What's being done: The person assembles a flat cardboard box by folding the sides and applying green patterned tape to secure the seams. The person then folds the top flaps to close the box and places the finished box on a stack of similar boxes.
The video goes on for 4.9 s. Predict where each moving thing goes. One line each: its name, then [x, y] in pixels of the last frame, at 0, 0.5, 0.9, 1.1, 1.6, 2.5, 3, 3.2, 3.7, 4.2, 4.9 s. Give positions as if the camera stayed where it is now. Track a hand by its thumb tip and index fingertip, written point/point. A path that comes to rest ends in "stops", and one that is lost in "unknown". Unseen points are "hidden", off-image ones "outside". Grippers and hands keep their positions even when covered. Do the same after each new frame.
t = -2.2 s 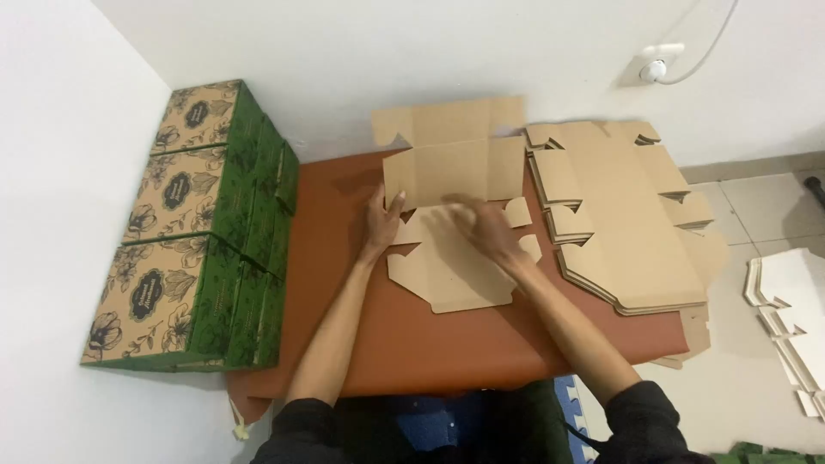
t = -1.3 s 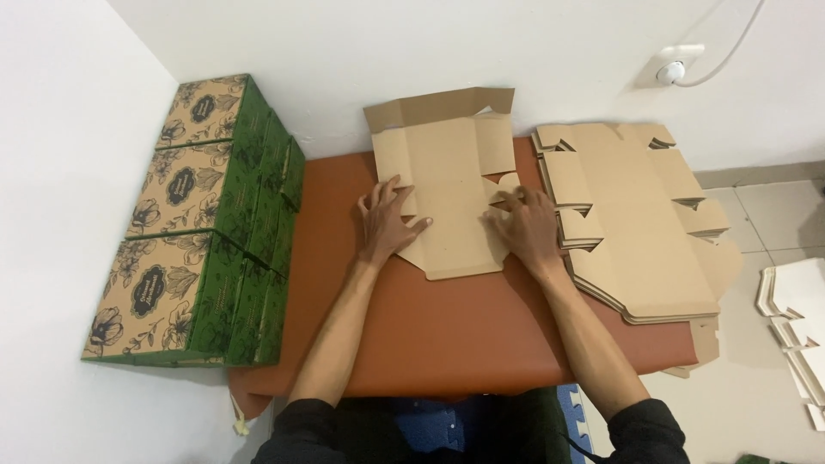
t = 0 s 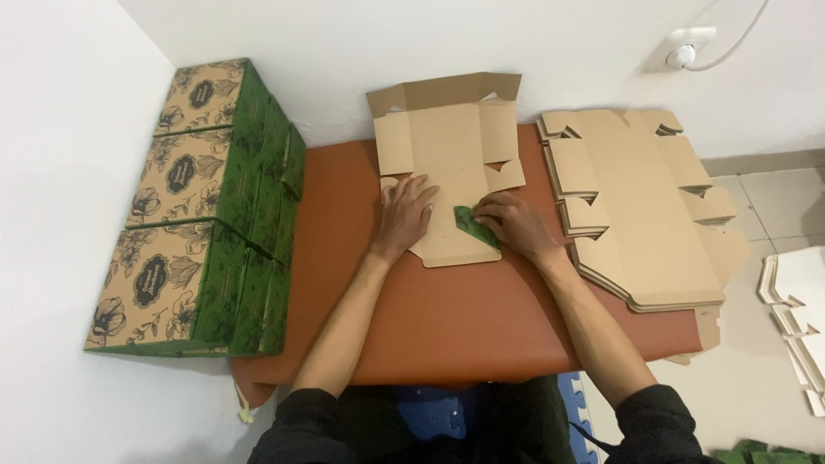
left hand: [430, 206]/[437, 190] [466, 235]/[464, 208] [467, 235]/[465, 207] [467, 236]/[464, 208] [466, 236]/[463, 207] [418, 208]/[422, 202] [413, 208]/[414, 203] [414, 213]/[416, 209] [420, 251]/[421, 245] [423, 256]/[421, 246] [426, 249]/[436, 184]
right hand: [479, 219]/[477, 215] [488, 233]/[480, 211] [492, 238]/[485, 217] [492, 244]/[483, 217] [474, 227]/[480, 213] [465, 218]/[468, 214] [444, 228]/[454, 203] [442, 227]/[451, 209] [444, 228]/[451, 210] [442, 226]/[451, 209] [459, 217]/[463, 184]

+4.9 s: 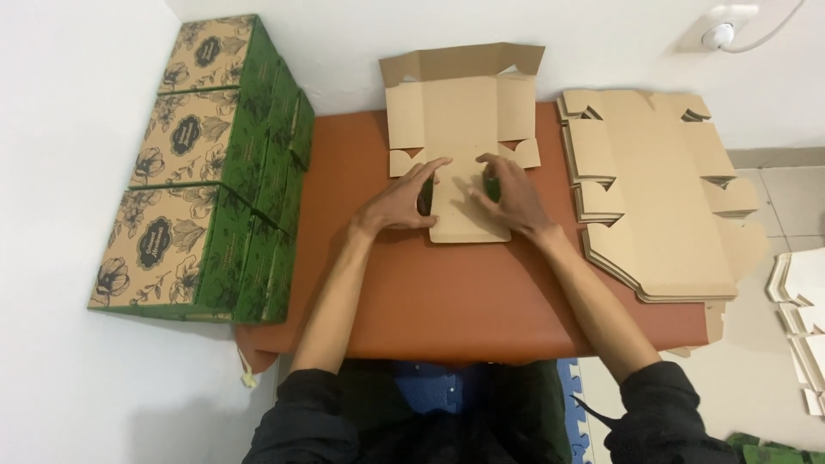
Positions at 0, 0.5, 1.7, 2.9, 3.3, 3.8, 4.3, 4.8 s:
left hand: [435, 225]/[449, 158] [432, 239]/[439, 218] [452, 235]/[440, 219] [465, 216]/[467, 188] [459, 213]/[466, 184] [415, 164]/[415, 146] [437, 181]/[436, 155] [443, 187]/[447, 174]
right hand: [471, 194]/[478, 160] [505, 212]/[499, 207] [480, 233]/[496, 210] [509, 161]/[525, 135] [487, 182]/[481, 176] [496, 170]/[484, 175] [490, 174]/[484, 171] [472, 182]/[468, 172]

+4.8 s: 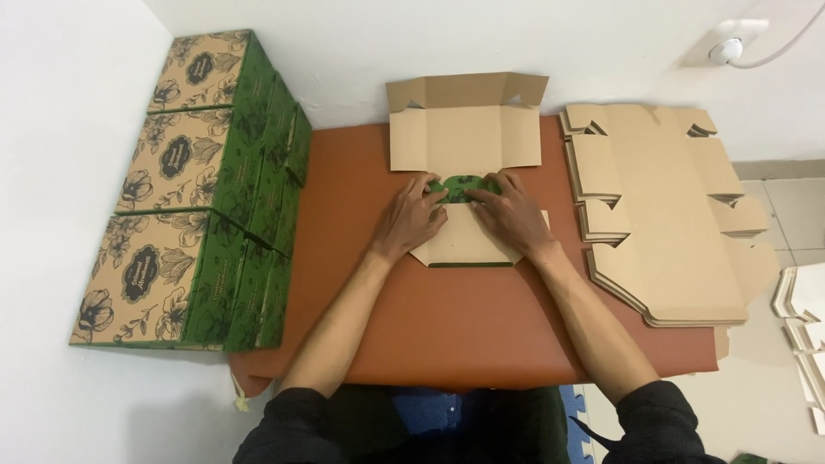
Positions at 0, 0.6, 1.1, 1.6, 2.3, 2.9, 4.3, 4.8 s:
brown cardboard box blank with green floral print: [465, 173] [465, 173] [465, 171] [464, 173] [466, 172] [468, 185] [460, 206] [461, 217]
left hand: [442, 209]/[446, 195] [444, 208]/[446, 192] [447, 207]/[449, 187] [418, 200]/[413, 167] [425, 199]/[425, 177] [443, 235]/[447, 202] [426, 250]/[440, 221] [366, 263]/[405, 243]
right hand: [472, 204]/[468, 194] [474, 204]/[467, 192] [475, 203]/[474, 190] [511, 192]/[509, 173] [512, 189]/[510, 180] [527, 165]/[546, 130] [499, 192]/[495, 159] [493, 329]/[480, 277]

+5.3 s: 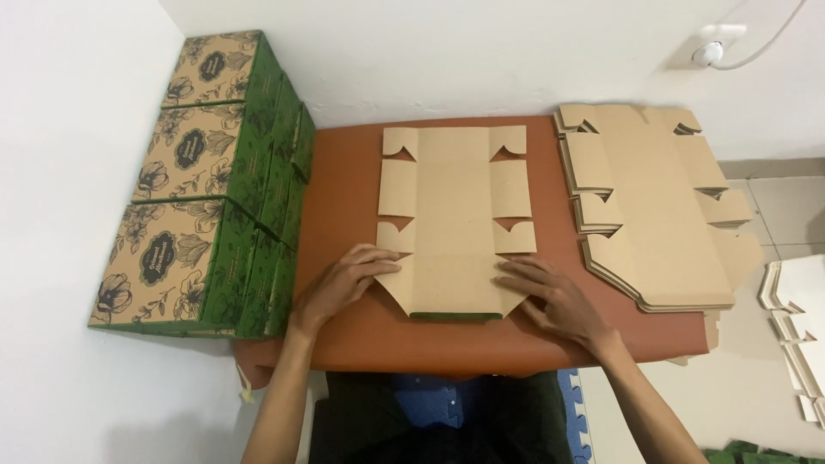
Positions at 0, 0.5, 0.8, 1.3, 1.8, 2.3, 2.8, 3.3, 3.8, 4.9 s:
brown cardboard box blank with green floral print: [455, 220] [472, 227] [458, 203] [456, 206] [463, 204] [459, 203] [462, 202] [464, 202] [460, 200] [460, 195]
left hand: [374, 282]/[399, 274] [392, 227]/[390, 213] [400, 192]/[394, 180] [419, 182]/[394, 176] [435, 180]/[426, 140] [438, 194]/[442, 164] [460, 204]/[449, 169] [461, 204]/[450, 170] [442, 212]/[430, 159] [422, 208]/[432, 203]
right hand: [517, 296]/[493, 281] [531, 229]/[538, 217] [505, 181]/[518, 164] [487, 185]/[508, 167] [474, 181]/[503, 155] [480, 175]/[483, 157] [463, 198]/[474, 170] [464, 203]/[472, 173] [475, 207]/[486, 172] [514, 211]/[492, 201]

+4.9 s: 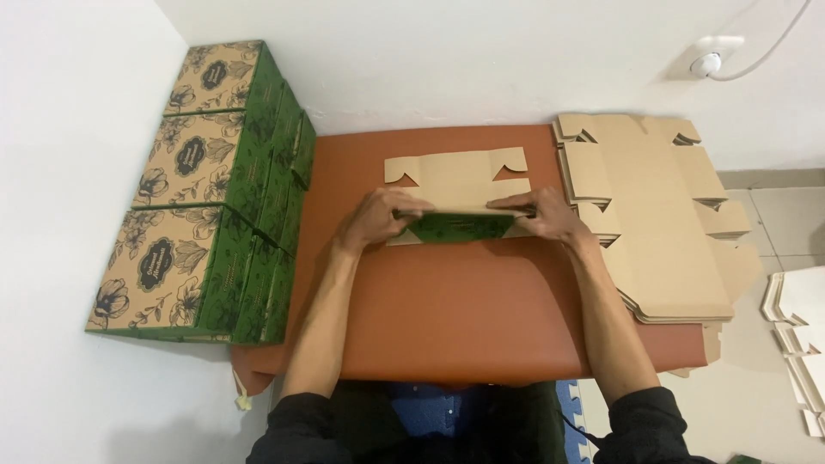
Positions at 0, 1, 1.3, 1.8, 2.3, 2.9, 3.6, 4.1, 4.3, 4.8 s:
brown cardboard box blank with green floral print: [459, 204] [461, 211] [459, 211] [458, 213] [461, 244] [461, 228] [458, 218] stops
left hand: [421, 216]/[432, 211] [464, 238]/[458, 205] [483, 246]/[460, 208] [478, 248]/[456, 226] [442, 252]/[451, 216] [433, 183]/[459, 171] [468, 244]/[471, 214] [474, 268]/[480, 227] [471, 267]/[479, 229] [454, 255]/[479, 227]
right hand: [513, 219]/[491, 210] [483, 225]/[484, 220] [474, 186]/[475, 186] [502, 188]/[486, 189] [511, 279]/[494, 276] [446, 312]/[439, 294] [523, 289]/[549, 264] [476, 294]/[476, 277] [488, 288]/[483, 286] [488, 292]/[486, 289]

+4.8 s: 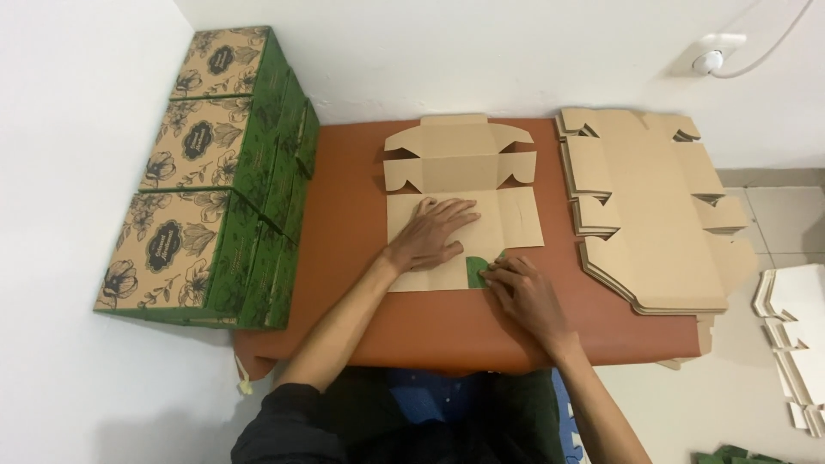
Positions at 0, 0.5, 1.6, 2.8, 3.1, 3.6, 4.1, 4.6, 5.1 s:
left hand: [455, 246]/[480, 219] [421, 276]/[394, 242] [443, 291]/[436, 243] [447, 247]/[445, 246] [467, 248]/[466, 213] [466, 251]/[465, 212] [464, 253]/[463, 222] [479, 298]/[480, 268] [477, 297]/[483, 265]
right hand: [488, 282]/[486, 280] [479, 287]/[484, 280] [492, 282]/[498, 242] [490, 246]/[492, 238] [470, 246]/[466, 216] [469, 248]/[469, 213] [464, 247]/[471, 226] [507, 269]/[506, 265] [534, 208]/[524, 197]

